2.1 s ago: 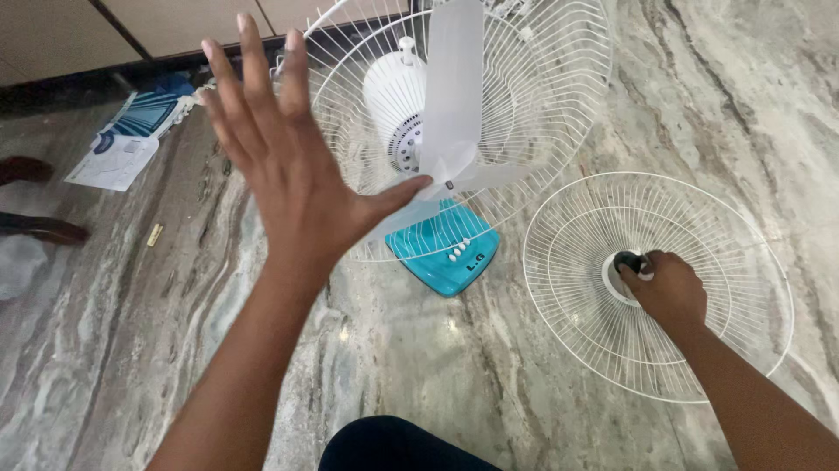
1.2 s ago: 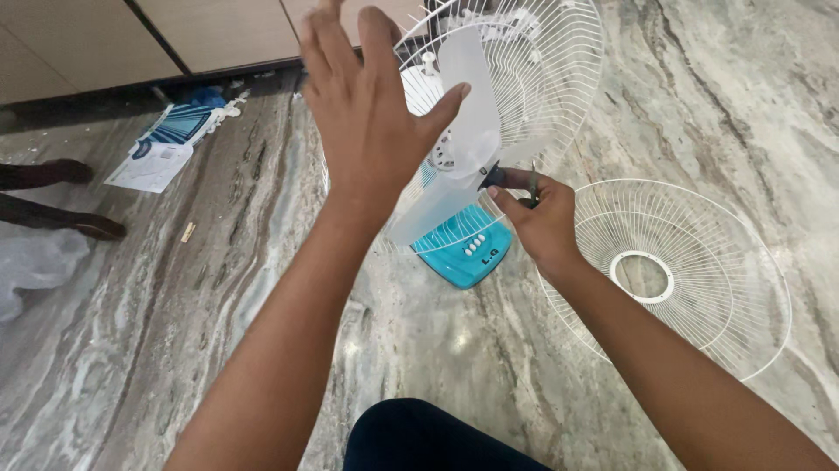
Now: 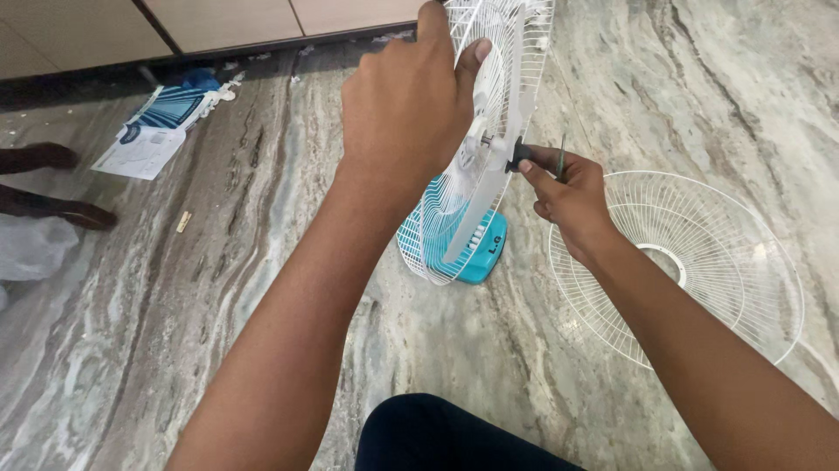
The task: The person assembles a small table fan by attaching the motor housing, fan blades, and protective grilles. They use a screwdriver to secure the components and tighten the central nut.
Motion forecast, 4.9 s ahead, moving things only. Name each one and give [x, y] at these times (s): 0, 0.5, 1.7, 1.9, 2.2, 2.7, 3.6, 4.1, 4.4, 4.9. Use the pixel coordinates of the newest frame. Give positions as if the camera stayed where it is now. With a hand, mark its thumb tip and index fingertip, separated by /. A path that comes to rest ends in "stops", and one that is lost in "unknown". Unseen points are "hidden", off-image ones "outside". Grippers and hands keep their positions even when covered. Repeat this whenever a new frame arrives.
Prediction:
teal and white table fan: [472, 157] [471, 161] [478, 163] [485, 156] [481, 165] [476, 301] [479, 324] [482, 326] [479, 329] [482, 335]
black cap nut: [518, 154] [522, 155] [530, 158] [536, 153] [524, 137] [454, 268] [455, 296] stops
small green-handled screwdriver: [561, 164] [564, 168] [580, 154] [583, 151] [564, 150] [537, 210] [497, 296] [506, 295] [485, 298] [454, 297]
left hand: [482, 46]/[432, 28] [486, 51]/[435, 35] [485, 60]/[436, 38] [459, 46]/[419, 36] [318, 99]/[327, 97] [333, 364]/[356, 349] [454, 313]/[443, 277] [473, 321]/[443, 278] [467, 324]/[444, 288] [471, 333]/[448, 287]
right hand: [524, 166]/[517, 158] [527, 168]/[521, 156] [547, 138]/[528, 173] [540, 147]/[539, 150] [524, 143]/[529, 127] [464, 274]/[448, 260] [479, 312]/[458, 278] [485, 299]/[471, 282] [472, 308]/[456, 296] [464, 322]/[481, 297]

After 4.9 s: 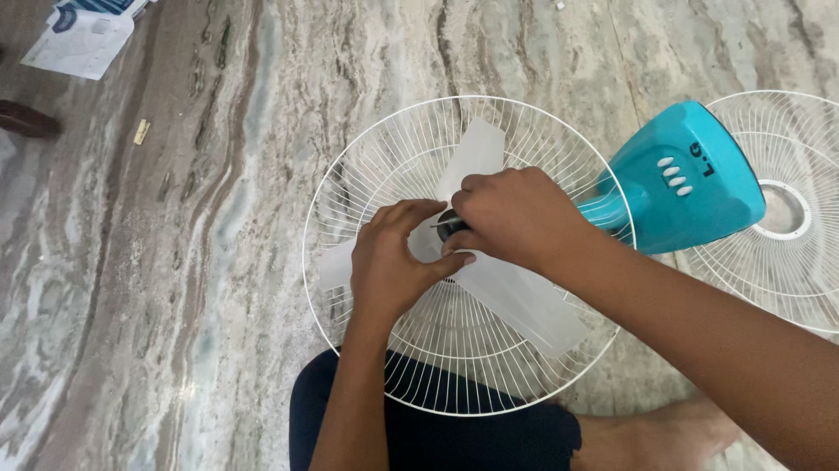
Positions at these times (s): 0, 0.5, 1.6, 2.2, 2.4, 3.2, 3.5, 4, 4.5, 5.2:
small green-handled screwdriver: [450, 222] [464, 217] [454, 221] [452, 238] [458, 248] [460, 217] [469, 234] [467, 200] [463, 218] [462, 219]
right hand: [461, 250]/[481, 222] [471, 251]/[497, 221] [478, 234]/[458, 221] [489, 226]/[458, 228] [489, 234]/[463, 235] [466, 240]/[459, 222] [470, 245]/[444, 229] [470, 237]/[480, 216] [473, 239]/[461, 221] [470, 246]/[454, 223]

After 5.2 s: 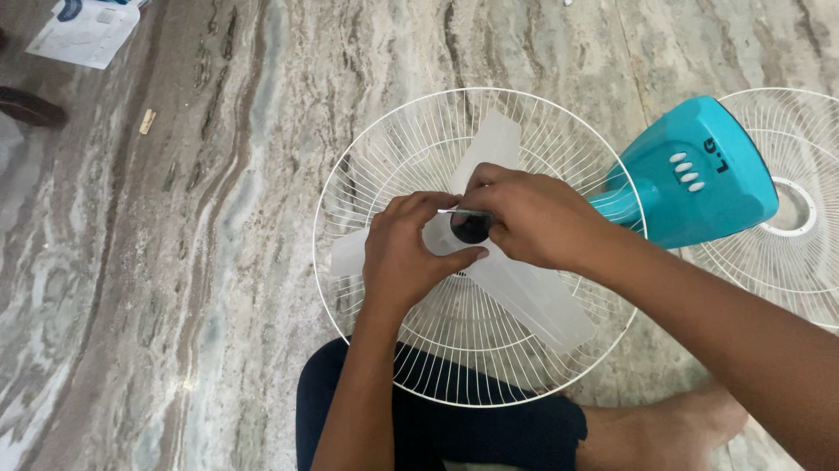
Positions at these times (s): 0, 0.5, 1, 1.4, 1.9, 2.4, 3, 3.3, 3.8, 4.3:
teal and white table fan: [492, 259] [490, 260] [489, 258] [487, 258] [487, 256] [484, 252] [488, 236] stops
small green-handled screwdriver: [472, 212] [474, 198] [465, 204] [459, 198] [453, 209] [459, 202] outside outside outside outside
white wire front grille: [788, 207] [788, 207] [788, 207] [788, 207] [788, 207] [788, 207] [788, 207] [788, 207] outside outside
left hand: [483, 260]/[457, 208] [482, 258]/[457, 205] [481, 261]/[457, 208] [480, 263]/[456, 210] [483, 264]/[458, 207] [478, 263]/[457, 208] [477, 259]/[455, 203] [495, 154]/[477, 135] [491, 100]/[496, 78] [295, 25]/[335, 33]
right hand: [480, 238]/[464, 215] [478, 236]/[489, 209] [477, 238]/[486, 220] [467, 240]/[484, 216] [469, 239]/[481, 217] [472, 241]/[488, 216] outside/[805, 157] [701, 308]/[726, 280] [832, 177]/[810, 174] outside

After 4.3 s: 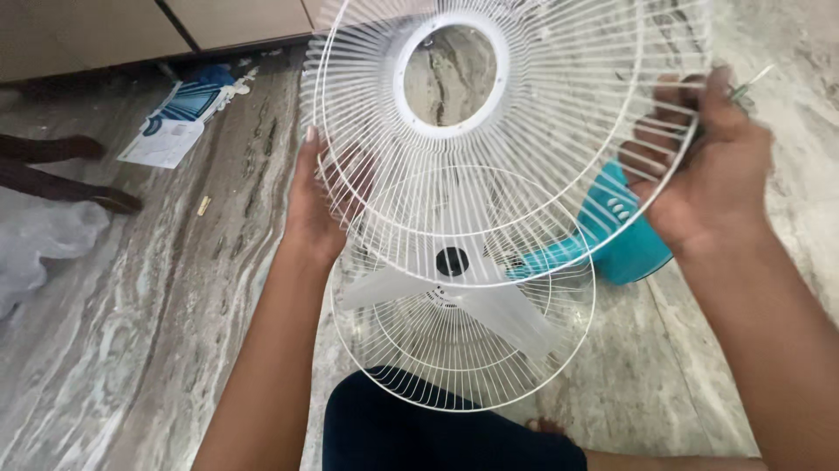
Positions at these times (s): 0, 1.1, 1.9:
small green-handled screwdriver: [743, 90] [592, 214] [586, 233]
white wire front grille: [478, 98] [452, 244] [448, 258]
left hand: [314, 133]/[343, 135] [342, 285]/[319, 273] [342, 303]/[322, 292]
right hand: [728, 63]/[668, 94] [561, 214]/[576, 208] [552, 243]/[582, 218]

